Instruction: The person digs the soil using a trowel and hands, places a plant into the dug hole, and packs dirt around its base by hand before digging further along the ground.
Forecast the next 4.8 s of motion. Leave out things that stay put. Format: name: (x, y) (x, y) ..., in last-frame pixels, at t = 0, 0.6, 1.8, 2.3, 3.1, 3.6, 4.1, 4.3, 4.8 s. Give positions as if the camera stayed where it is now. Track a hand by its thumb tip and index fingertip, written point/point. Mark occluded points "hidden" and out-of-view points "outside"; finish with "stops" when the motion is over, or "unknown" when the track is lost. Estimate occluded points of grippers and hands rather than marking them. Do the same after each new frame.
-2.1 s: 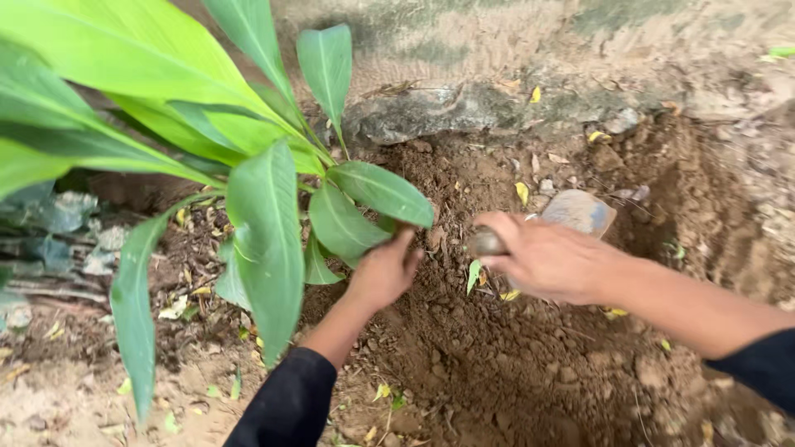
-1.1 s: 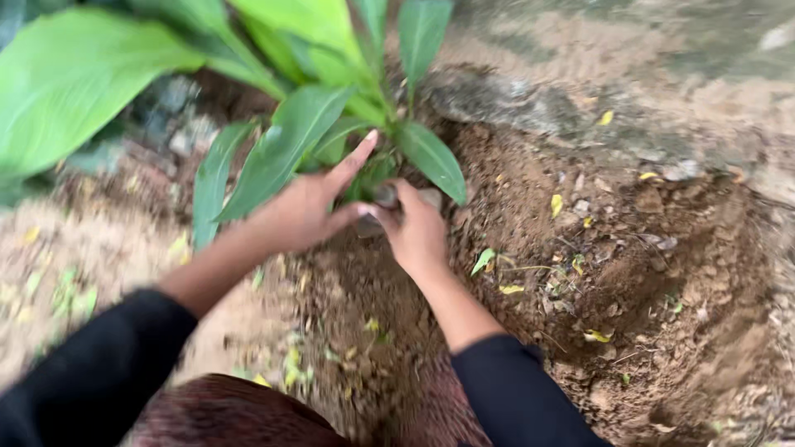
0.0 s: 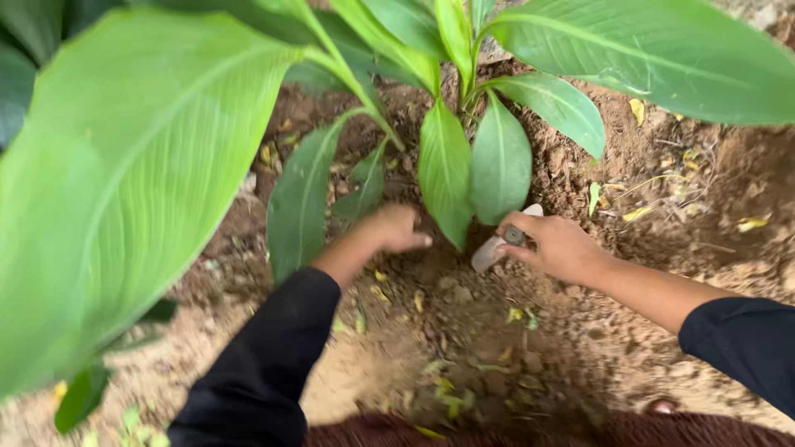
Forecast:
hand trowel with wooden handle: (507, 238) (491, 244) (484, 246) (487, 247) (486, 242) (485, 243) (518, 152) (540, 111) (531, 165)
plant with long broad green leaves: (422, 87) (422, 87) (431, 68) (435, 50) (438, 73) (404, 67) (375, 69) (385, 61) (390, 69)
left hand: (425, 243)/(412, 222) (503, 214)/(499, 215) (477, 157)/(490, 131) (494, 95)/(513, 71) (429, 208)/(455, 173) (434, 131)/(484, 86) (349, 85)/(424, 45) (363, 94)/(425, 44) (387, 133)/(415, 56)
right hand: (495, 253)/(499, 234) (489, 249)/(500, 237) (478, 237)/(496, 230) (482, 242)/(494, 223) (477, 232)/(493, 211) (482, 243)/(491, 222) (518, 97)/(531, 116) (572, 55)/(577, 59) (569, 112)/(582, 106)

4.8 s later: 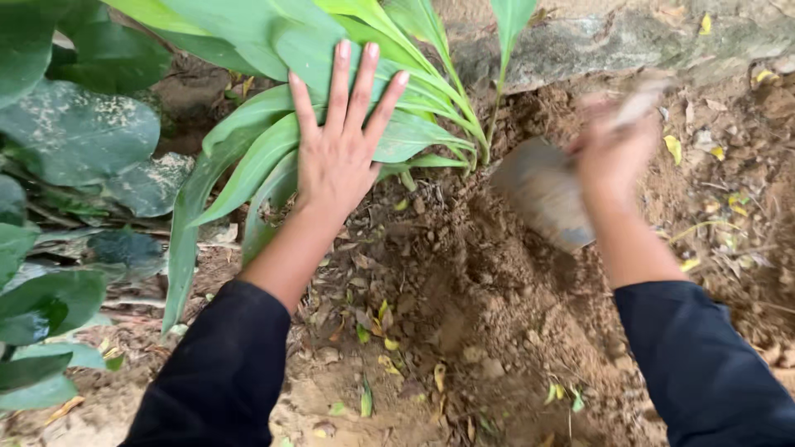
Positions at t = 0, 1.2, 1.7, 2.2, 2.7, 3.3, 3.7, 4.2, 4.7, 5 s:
hand trowel with wooden handle: (559, 180) (480, 204) (447, 220) (427, 225) (352, 219) (389, 244) (358, 280) (474, 210) (506, 237) (495, 322)
plant with long broad green leaves: (373, 87) (369, 99) (371, 107) (366, 98) (364, 103) (352, 111) (368, 107) (368, 102) (390, 108) (420, 135)
left hand: (378, 168)/(401, 72) (379, 174)/(385, 70) (377, 174)/(385, 71) (371, 171)/(381, 70) (307, 129)/(378, 68) (315, 135)/(371, 76) (319, 136)/(373, 75) (309, 157)/(381, 98) (313, 169)/(394, 110) (360, 213)/(419, 172)
right hand: (606, 113)/(620, 102) (474, 198)/(478, 215) (431, 207)/(429, 208) (407, 234)/(413, 238) (336, 221)/(329, 208) (339, 260)/(351, 259) (344, 266)/(356, 263) (461, 204)/(459, 209) (505, 216)/(506, 240) (463, 339)/(483, 346)

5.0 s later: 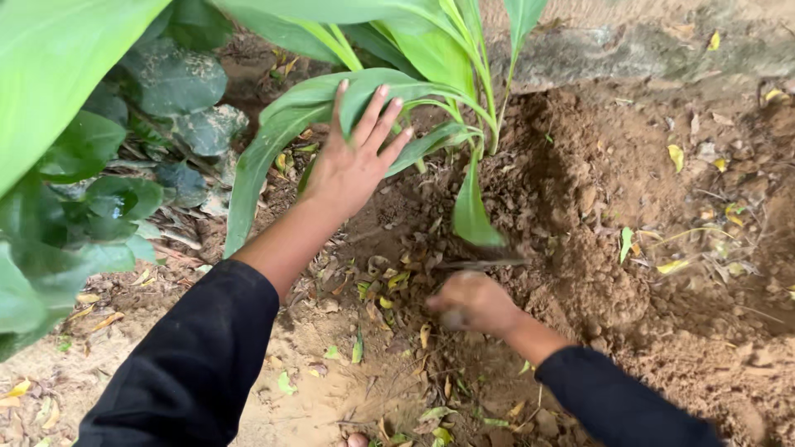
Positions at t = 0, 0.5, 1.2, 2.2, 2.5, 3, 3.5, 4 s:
hand trowel with wooden handle: (470, 279) (500, 236) (518, 231) (363, 226) (357, 225) (386, 213) (396, 222) hidden
plant with long broad green leaves: (404, 81) (480, 115) stops
left hand: (357, 156)/(410, 126) (460, 237)/(481, 202) (533, 246)/(523, 215) (418, 180)/(413, 182) (405, 180)/(397, 182) (407, 165)/(402, 163) (422, 161)/(427, 188) (459, 193)/(461, 218)
right hand: (439, 291)/(456, 300) (499, 239)/(497, 229) (517, 245)/(526, 213) (518, 253)/(534, 216) (517, 255)/(533, 222) (532, 267)/(538, 231) (528, 261)/(538, 222) (528, 265)/(543, 233)

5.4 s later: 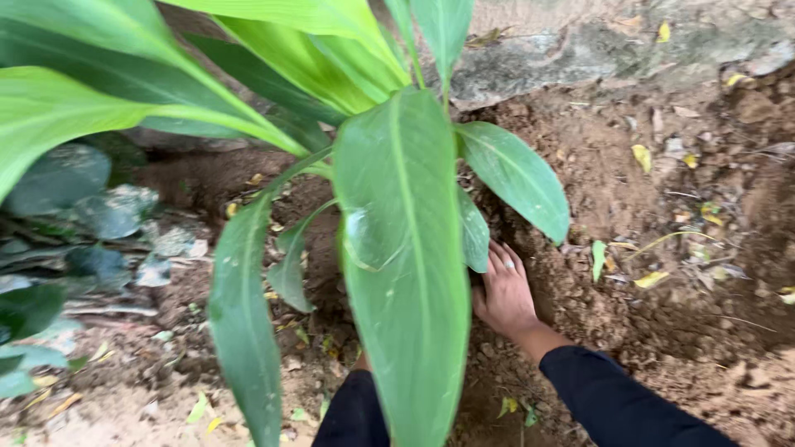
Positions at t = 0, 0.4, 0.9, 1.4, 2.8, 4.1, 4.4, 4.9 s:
hand trowel with wooden handle: hidden (351, 285) (274, 262) (182, 246) (203, 264) (165, 177) (100, 139) (186, 214)
plant with long broad green leaves: (373, 149) (391, 141) (344, 59) (226, 51) (168, 34) (142, 35) (141, 31) (151, 41)
left hand: (389, 271)/(393, 266) (391, 260)/(390, 261) (236, 220)/(256, 235) (163, 170)/(176, 181) (210, 225)/(214, 253) (157, 116)/(174, 136) (95, 87)/(117, 103) (167, 153)/(182, 168)
right hand: (469, 289)/(476, 241) (361, 196)/(365, 149) (206, 21)/outside (105, 5)/outside (86, 94)/(143, 10) (156, 108)/(145, 78) (154, 107)/(148, 77) (159, 108)/(153, 79)

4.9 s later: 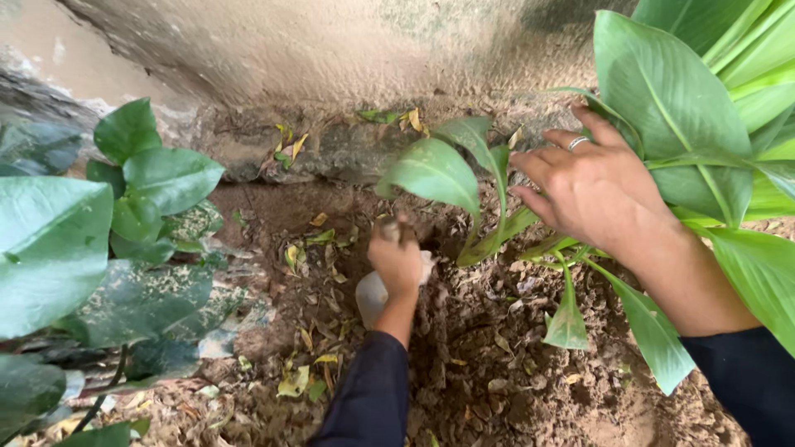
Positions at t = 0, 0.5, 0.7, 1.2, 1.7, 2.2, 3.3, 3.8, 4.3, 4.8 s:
hand trowel with wooden handle: (385, 273) (391, 206) (412, 160) (438, 133) (456, 163) (445, 157) (329, 235) (340, 240) (366, 232) (346, 244)
plant with long broad green leaves: (665, 161) (659, 163) (653, 159) (634, 160) (636, 169) (647, 172) (661, 160) (652, 166) (664, 167) (669, 164)
left hand: (396, 205)/(393, 221) (413, 160)/(413, 182) (434, 145)/(431, 147) (459, 112)/(450, 142) (503, 142)/(491, 152) (460, 141)/(460, 146) (339, 180)/(339, 196) (347, 183)/(353, 202) (379, 174)/(390, 196) (406, 179)/(406, 201)
right hand: (519, 192)/(520, 160) (514, 196)/(541, 193) (511, 199)/(536, 195) (518, 194)/(553, 191) (524, 192)/(555, 194) (529, 204)/(561, 204) (533, 191)/(565, 183) (536, 196)/(555, 184) (546, 199)/(567, 193) (546, 202)/(575, 193)

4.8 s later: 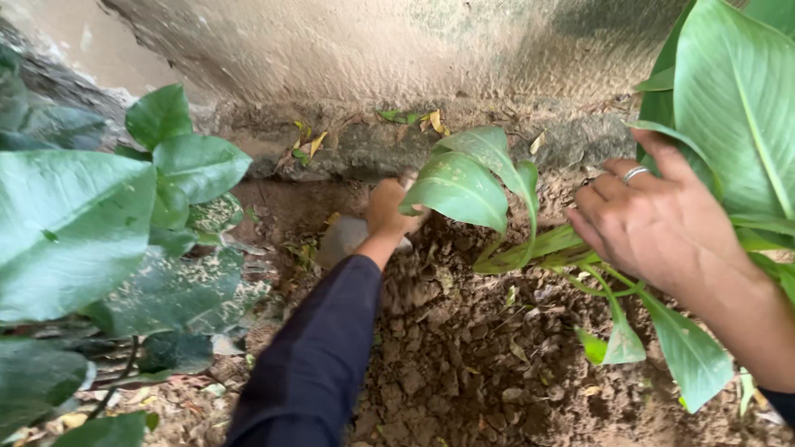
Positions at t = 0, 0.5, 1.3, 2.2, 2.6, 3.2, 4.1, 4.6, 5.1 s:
hand trowel with wooden handle: (356, 236) (361, 248) (366, 262) (407, 287) (435, 316) (479, 330) (514, 345) (478, 326) (422, 330)
plant with long broad green leaves: (714, 174) (713, 173) (698, 185) (701, 209) (676, 211) (648, 194) (658, 216) (645, 203) (686, 223)
left hand: (422, 173)/(420, 196) (403, 182)/(404, 191) (390, 213)/(392, 226) (412, 262)/(412, 286) (473, 303)/(456, 325) (513, 303)/(509, 327) (569, 321)/(571, 332) (530, 330)/(528, 338) (456, 283)/(438, 316)
right hand: (573, 206)/(605, 199) (563, 211)/(598, 201) (555, 219)/(577, 211) (561, 239)/(579, 228) (562, 242)/(574, 236) (593, 264)/(526, 227) (579, 264)/(530, 226) (584, 284)/(528, 231) (572, 264)/(527, 232)

